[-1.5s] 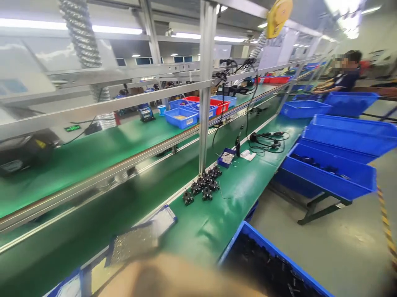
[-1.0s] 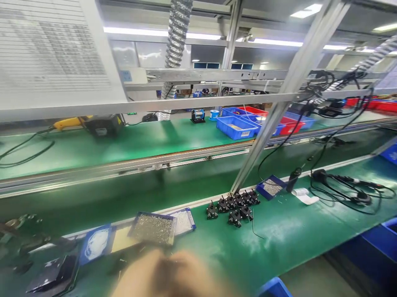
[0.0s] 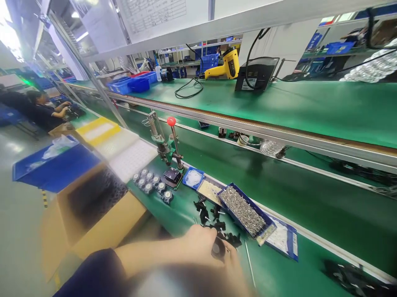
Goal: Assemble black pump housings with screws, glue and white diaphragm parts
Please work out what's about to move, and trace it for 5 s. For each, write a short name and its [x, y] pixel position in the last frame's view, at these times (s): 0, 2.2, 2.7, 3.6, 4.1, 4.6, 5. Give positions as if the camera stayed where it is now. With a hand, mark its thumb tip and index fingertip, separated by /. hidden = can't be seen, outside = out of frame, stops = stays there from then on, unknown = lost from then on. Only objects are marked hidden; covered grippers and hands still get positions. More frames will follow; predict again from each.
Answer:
black pump housing with white label: [218, 247] [181, 216] [182, 215] [179, 216] [177, 217] [178, 216] [177, 212]
long red-handled screwdriver: [251, 268] [251, 268] [251, 268] [251, 268] [250, 286] [256, 286] [236, 278]
left hand: [223, 268]/[212, 244] [182, 221]/[184, 213] [182, 220]/[183, 213] [179, 221]/[181, 214] [178, 221]/[180, 215] [178, 220]/[181, 215] [178, 217]/[181, 206]
right hand: [224, 247]/[220, 242] [179, 251]/[180, 255] [191, 265]/[194, 266] [187, 242]/[189, 246] [246, 281]/[260, 283] [251, 284]/[259, 291] [198, 247]/[204, 242]

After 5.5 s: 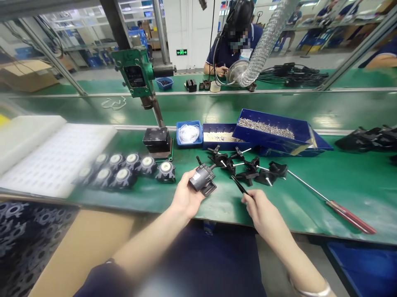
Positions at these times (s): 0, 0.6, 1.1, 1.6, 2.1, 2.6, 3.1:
black pump housing with white label: [202, 179] [216, 182] [218, 185] [217, 188] [218, 186] [219, 185] [219, 181]
black tweezers: [241, 187] [227, 188] [229, 185] [232, 195] [232, 204] [233, 205] [232, 202]
left hand: [196, 171]/[200, 169] [205, 172]/[214, 175] [211, 180]/[215, 174] [223, 193]/[221, 178] [228, 188]/[219, 177] [229, 187]/[219, 176] [231, 187]/[225, 169]
right hand: [245, 196]/[245, 199] [229, 196]/[226, 191] [231, 193]/[228, 193] [235, 204]/[235, 201] [232, 207]/[233, 205] [232, 206]/[232, 205] [231, 203]/[232, 201]

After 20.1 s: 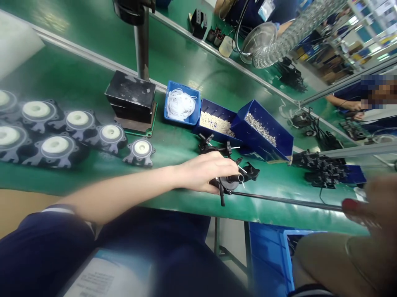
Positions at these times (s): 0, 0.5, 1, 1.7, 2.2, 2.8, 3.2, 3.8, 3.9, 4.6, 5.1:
black pump housing with white label: [226, 181] [228, 181] [220, 168] [229, 180] [228, 174] [219, 172] [211, 174] [214, 176] [214, 176] [214, 178] [216, 183]
black tweezers: hidden hidden hidden [243, 214] [264, 198] [241, 188] [234, 187] [240, 186] [242, 186] [243, 191] [242, 192]
left hand: [227, 192]/[243, 180] [227, 193]/[245, 181] [227, 190]/[234, 164] [234, 184]/[228, 161] [226, 161]/[230, 164] [218, 154]/[229, 165] [215, 150]/[222, 168] [216, 156]/[224, 169] [216, 157]/[223, 168] [218, 158]/[220, 167] [220, 163]/[221, 173]

